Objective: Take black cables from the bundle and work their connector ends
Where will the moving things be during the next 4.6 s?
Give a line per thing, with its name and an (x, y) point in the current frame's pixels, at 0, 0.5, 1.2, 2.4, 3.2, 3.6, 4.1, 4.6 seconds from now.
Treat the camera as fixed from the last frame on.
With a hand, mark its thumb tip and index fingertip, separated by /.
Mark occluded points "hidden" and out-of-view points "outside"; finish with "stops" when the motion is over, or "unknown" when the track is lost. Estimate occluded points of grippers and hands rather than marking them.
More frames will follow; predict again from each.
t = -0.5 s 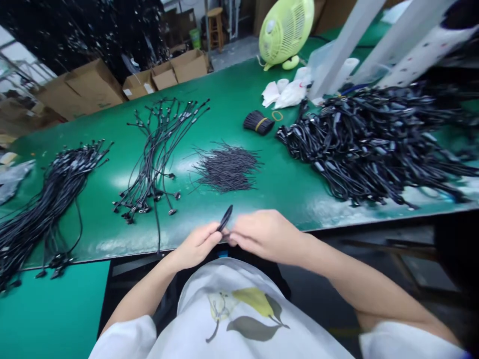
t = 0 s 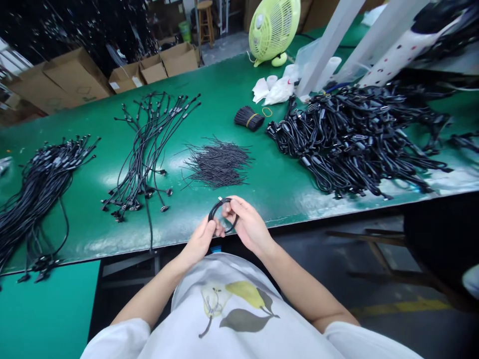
black cable with connectors: (222, 214) (227, 218) (224, 223) (196, 199) (215, 247) (213, 236) (197, 211) (208, 206)
left hand: (217, 218)/(221, 229) (230, 232)/(236, 225) (227, 224)/(229, 239) (201, 199)/(204, 202) (216, 246)/(214, 259) (212, 228)/(215, 239) (197, 210)/(201, 218) (211, 204)/(212, 202)
right hand: (229, 199)/(226, 207) (237, 188)/(214, 197) (230, 190)/(215, 196) (205, 221)/(199, 216) (226, 243)/(223, 238) (222, 215)/(221, 214) (226, 179)/(226, 181) (227, 186)/(223, 186)

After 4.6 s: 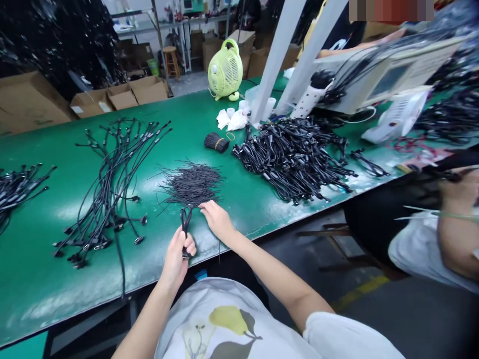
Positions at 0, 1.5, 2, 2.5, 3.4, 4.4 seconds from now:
black cable with connectors: (185, 231) (197, 248) (176, 235) (185, 246) (194, 242) (197, 233)
thin black twist tie: (196, 207) hidden (179, 235) (187, 245) (194, 246) (198, 233)
left hand: (188, 229)/(189, 226) (197, 247)/(198, 237) (173, 225)/(186, 224) unknown
right hand: (202, 207)/(199, 207) (189, 260)/(195, 255) (183, 235)/(185, 239) (192, 248)/(197, 248) (190, 250)/(199, 262) (202, 237)/(205, 236)

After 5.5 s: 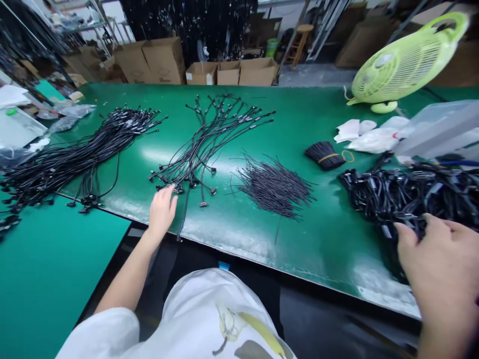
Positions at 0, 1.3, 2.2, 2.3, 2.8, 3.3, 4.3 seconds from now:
black cable with connectors: hidden (202, 141) (225, 192) (221, 187) (216, 189) (252, 222) (269, 245)
left hand: (176, 196)/(176, 184) (145, 187)/(147, 190) (194, 195)/(203, 195) (190, 187)/(198, 177) (194, 190)/(205, 183) (246, 229)/(244, 242) (262, 249)/(260, 263)
right hand: (388, 224)/(399, 195) (281, 104)/(282, 110) (298, 201)/(295, 198) (292, 213)/(287, 208) (313, 222)/(307, 219) (267, 219)/(262, 216) (303, 215)/(262, 212)

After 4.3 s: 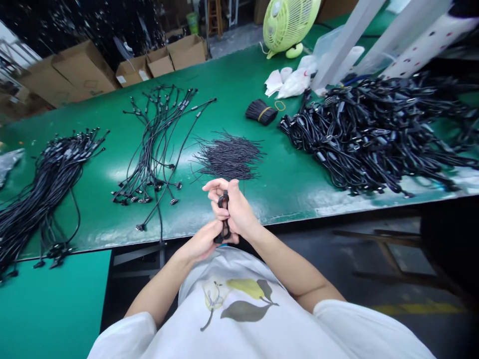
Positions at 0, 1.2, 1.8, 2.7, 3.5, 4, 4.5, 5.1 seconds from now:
black cable with connectors: (224, 214) (223, 236) (213, 215) (223, 194) (229, 220) (228, 219) (223, 220) (233, 214)
thin black twist tie: hidden hidden hidden (221, 201) hidden hidden (225, 214) (232, 214)
left hand: (222, 220)/(230, 232) (221, 242)/(215, 247) (208, 218)/(207, 232) (223, 199)/(229, 196) (225, 227)/(224, 223) (217, 232)/(216, 223) (226, 223)/(230, 225) (228, 221)/(225, 222)
right hand: (232, 178)/(206, 189) (225, 243)/(226, 239) (226, 198)/(226, 194) (230, 209)/(227, 211) (215, 239)/(221, 237) (215, 232)/(222, 233) (225, 207)/(227, 214) (234, 207)/(235, 209)

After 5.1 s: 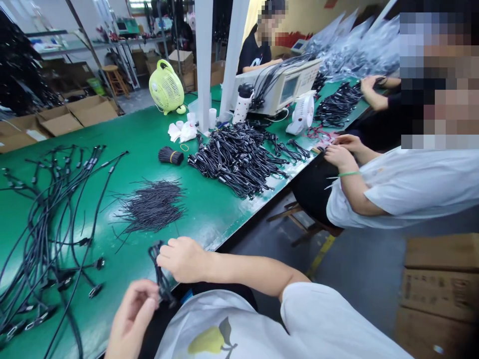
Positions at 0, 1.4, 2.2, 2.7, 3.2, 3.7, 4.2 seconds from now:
black cable with connectors: (161, 273) (212, 170) hidden hidden hidden hidden hidden
black cable with connectors: hidden hidden (49, 314) (37, 205) (153, 282) (103, 271) (147, 283)
left hand: (151, 290)/(153, 289) (130, 298)/(129, 285) (50, 329)/(60, 317) unknown
right hand: (162, 262)/(165, 263) (217, 177)/(212, 171) (147, 261)/(139, 257) (115, 135)/(124, 145) (159, 286)/(163, 273) (192, 251)/(193, 249) (146, 275)/(153, 266)

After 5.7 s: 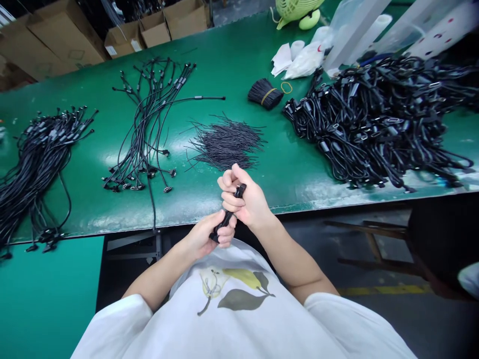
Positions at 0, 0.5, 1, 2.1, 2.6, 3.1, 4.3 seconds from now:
black cable with connectors: (228, 214) (222, 222) (222, 224) (222, 186) hidden hidden (223, 199)
left hand: (228, 210)/(233, 225) (224, 220)/(221, 233) (220, 227)/(211, 232) (223, 193)/(228, 193) (222, 213)/(220, 214) (220, 212)/(218, 190) unknown
right hand: (237, 158)/(229, 182) (231, 222)/(222, 216) (224, 228)/(223, 228) (229, 204)/(227, 207) unknown

